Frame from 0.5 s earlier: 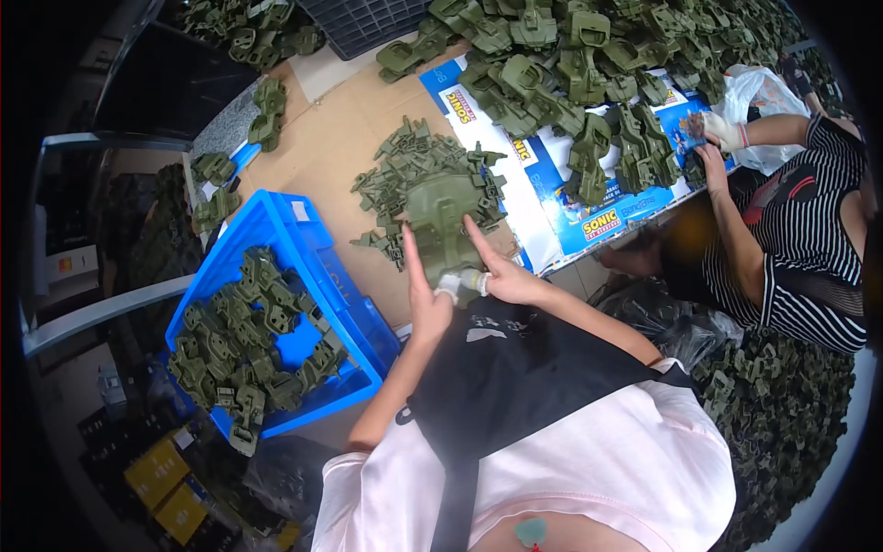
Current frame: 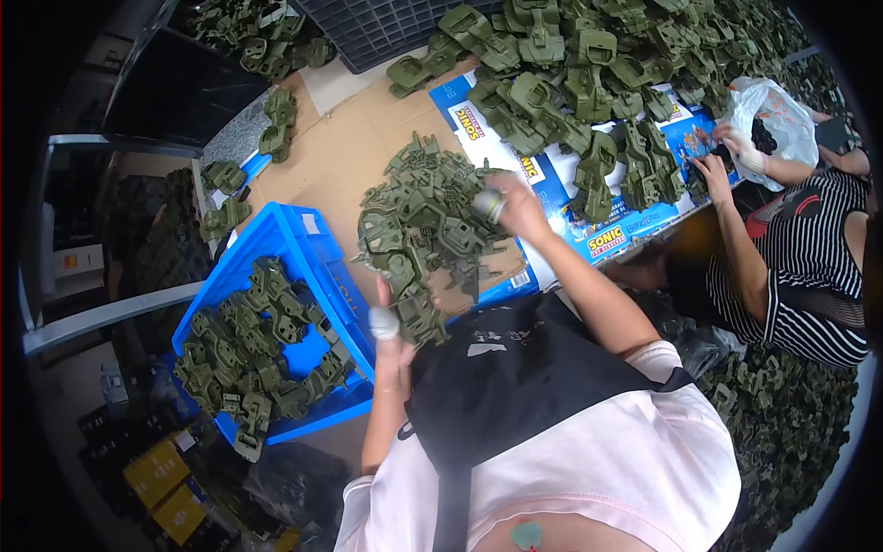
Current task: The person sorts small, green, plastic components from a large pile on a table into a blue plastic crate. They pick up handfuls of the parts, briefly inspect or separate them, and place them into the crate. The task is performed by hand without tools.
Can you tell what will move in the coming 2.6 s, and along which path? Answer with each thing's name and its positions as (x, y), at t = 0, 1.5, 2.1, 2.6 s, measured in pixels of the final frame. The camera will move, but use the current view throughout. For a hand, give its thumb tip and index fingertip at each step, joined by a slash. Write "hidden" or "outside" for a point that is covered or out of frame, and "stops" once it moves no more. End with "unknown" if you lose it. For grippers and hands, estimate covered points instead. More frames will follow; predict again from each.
large green plastic molded shell: (410, 290) (453, 295) (432, 307) (452, 319)
left hand: (383, 289)/(406, 264) (470, 300)/(468, 260) (411, 269)/(440, 263) (436, 272)/(460, 274)
right hand: (495, 208)/(488, 177) (501, 269)/(485, 259) (529, 200)/(521, 177) (511, 325)/(479, 326)

